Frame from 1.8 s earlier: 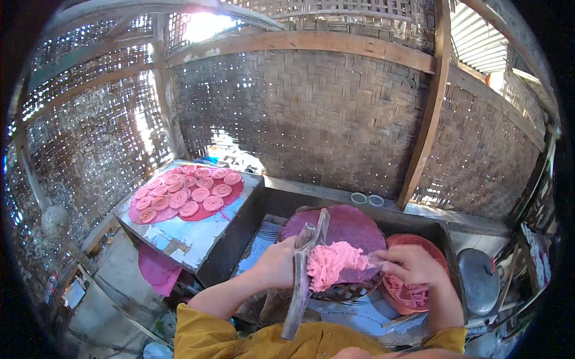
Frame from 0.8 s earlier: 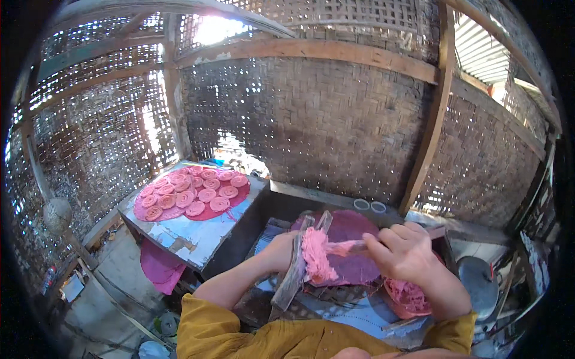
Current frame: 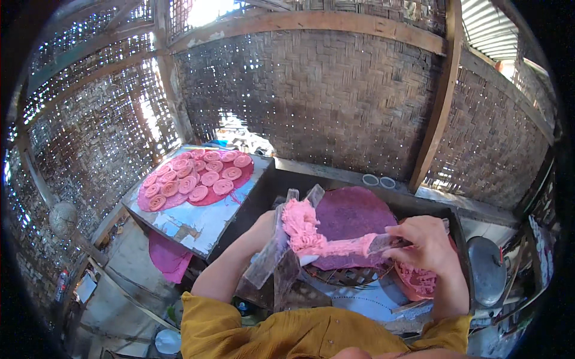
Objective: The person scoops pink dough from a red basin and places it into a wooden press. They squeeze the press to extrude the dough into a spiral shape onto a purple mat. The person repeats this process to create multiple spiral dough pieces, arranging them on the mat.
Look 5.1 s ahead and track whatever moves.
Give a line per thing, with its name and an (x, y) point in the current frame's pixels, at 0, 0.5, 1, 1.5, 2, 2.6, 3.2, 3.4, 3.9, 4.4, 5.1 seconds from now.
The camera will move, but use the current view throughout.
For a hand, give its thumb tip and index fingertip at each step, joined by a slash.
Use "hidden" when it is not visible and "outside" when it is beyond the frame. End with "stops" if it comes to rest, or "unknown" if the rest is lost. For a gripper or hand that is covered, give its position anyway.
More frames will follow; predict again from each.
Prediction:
wooden press half with brass barrel: (277, 244) (302, 257) (284, 219) (331, 221) (342, 224) (298, 199) (319, 234) (317, 246) (318, 240) (327, 235) (333, 235)
wooden press handle with white plunger: (289, 265) (324, 209) (304, 246) (344, 246) (353, 246) (333, 244) (384, 230) (384, 232) (390, 233) (358, 224) (375, 231)
flat dough spatula: (379, 243) (368, 236) (397, 211) (381, 217) (396, 215) hidden hidden hidden hidden hidden hidden
lump of pink dough: (303, 229) (319, 242) (301, 200) (347, 202) (359, 196) (301, 193) (320, 236) (320, 252) (325, 246) hidden hidden
left hand: (300, 233)/(305, 222) (315, 247)/(316, 228) (309, 205)/(321, 198) (335, 198)/(343, 196) (343, 199)/(352, 195) (323, 210)/(323, 199) (338, 218)/(342, 196) (324, 259)/(333, 238) (326, 256)/(332, 227) (334, 260)/(339, 240) (320, 228)/(337, 181)
right hand: (388, 257)/(396, 235) (353, 255)/(356, 240) (394, 228)/(402, 216) (384, 227)/(397, 217) (395, 227)/(407, 221) (434, 255)/(442, 251) (421, 248)/(377, 243) (403, 234)/(375, 234) (393, 239)/(390, 208) (347, 282)/(368, 223) (381, 289)/(368, 275)

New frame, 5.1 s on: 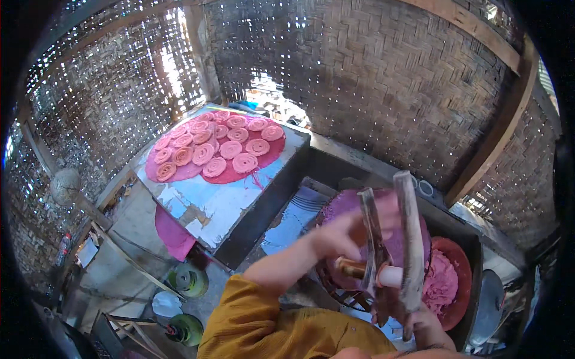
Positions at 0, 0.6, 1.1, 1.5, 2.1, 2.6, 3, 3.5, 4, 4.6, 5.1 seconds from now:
wooden press half with brass barrel: (370, 258) (377, 257) (370, 260) (373, 255) (374, 256) (375, 261) (365, 249) (354, 237) (364, 241) (373, 237) (365, 228)
wooden press handle with white plunger: (411, 256) (406, 242) (392, 248) (397, 249) (397, 249) (395, 257) (384, 245) (376, 238) (385, 240) (398, 232) (384, 215)
left hand: (364, 265)/(397, 202) (354, 164)/(377, 173) (338, 179)/(353, 190) (330, 175)/(348, 190) (322, 166)/(341, 185) (329, 178)/(345, 201) (320, 159)/(338, 180) (339, 243)/(340, 248) (334, 275)/(341, 270) (327, 217)/(340, 202) (327, 147)/(351, 145)
right hand: (397, 324)/(388, 300) (426, 276)/(396, 282) (412, 283)/(396, 286) (419, 297)/(407, 289) (418, 305)/(415, 287) (414, 314)/(413, 298) (396, 297)/(398, 279) (384, 286)/(383, 268) (392, 290)/(390, 272) (406, 280)/(395, 269) (401, 231)/(388, 251)

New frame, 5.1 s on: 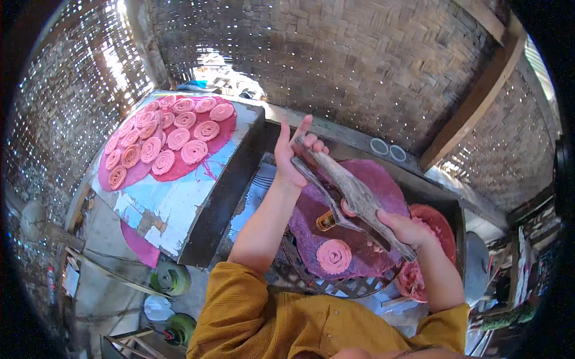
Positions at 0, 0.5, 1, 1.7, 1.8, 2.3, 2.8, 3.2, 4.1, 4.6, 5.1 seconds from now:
wooden press half with brass barrel: (336, 212) (331, 211) (325, 218) (305, 182) (302, 177) (289, 154) (277, 151) (283, 150) (261, 249) (251, 293) (251, 291)
wooden press handle with white plunger: (357, 195) (344, 193) (344, 204) (349, 211) (350, 205) (340, 186) (319, 188) (322, 186) (309, 203) (217, 248) (216, 245)
left hand: (280, 123)/(309, 117) (282, 134)/(290, 122) (271, 136)/(280, 122) (271, 139)/(277, 127) (276, 136)/(280, 123) (274, 127)/(299, 119) (292, 183)/(297, 184) (288, 219)/(290, 212) (294, 228)/(279, 198) (241, 229)/(233, 221) (226, 228)/(225, 217)
right hand: (378, 211)/(364, 232) (367, 212)/(370, 232) (371, 230)/(378, 241) (379, 238)/(384, 241) (380, 234)/(385, 237) (360, 222)/(365, 220) (336, 221)/(347, 221) (338, 221)/(345, 220) (324, 247)/(325, 234) (337, 239)/(331, 227) (334, 247)/(326, 237)

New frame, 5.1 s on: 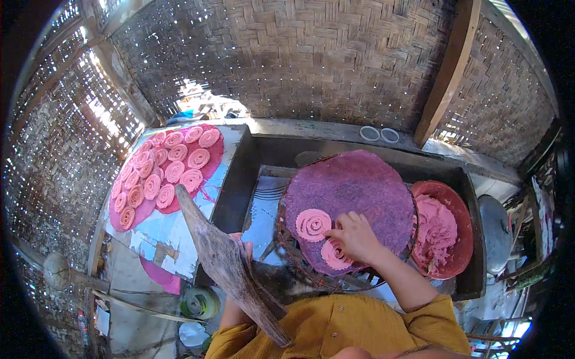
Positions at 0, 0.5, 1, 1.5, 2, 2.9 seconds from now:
wooden press half with brass barrel: (267, 300) (267, 301) (266, 301) (311, 287) (378, 256) (207, 254)
wooden press handle with white plunger: (226, 262) (227, 263) (226, 261) (236, 254) (407, 276) (330, 225)
left hand: (232, 245)/(230, 235) (224, 242)/(237, 242) (248, 245)/(237, 238) (262, 241)/(249, 231) (370, 260)/(373, 247) (215, 254)/(216, 231)
right hand: (339, 243)/(330, 235) (316, 236)/(305, 229) (313, 235)/(299, 226) (314, 230)/(305, 214) (395, 282)/(413, 254) (369, 246)/(377, 217)

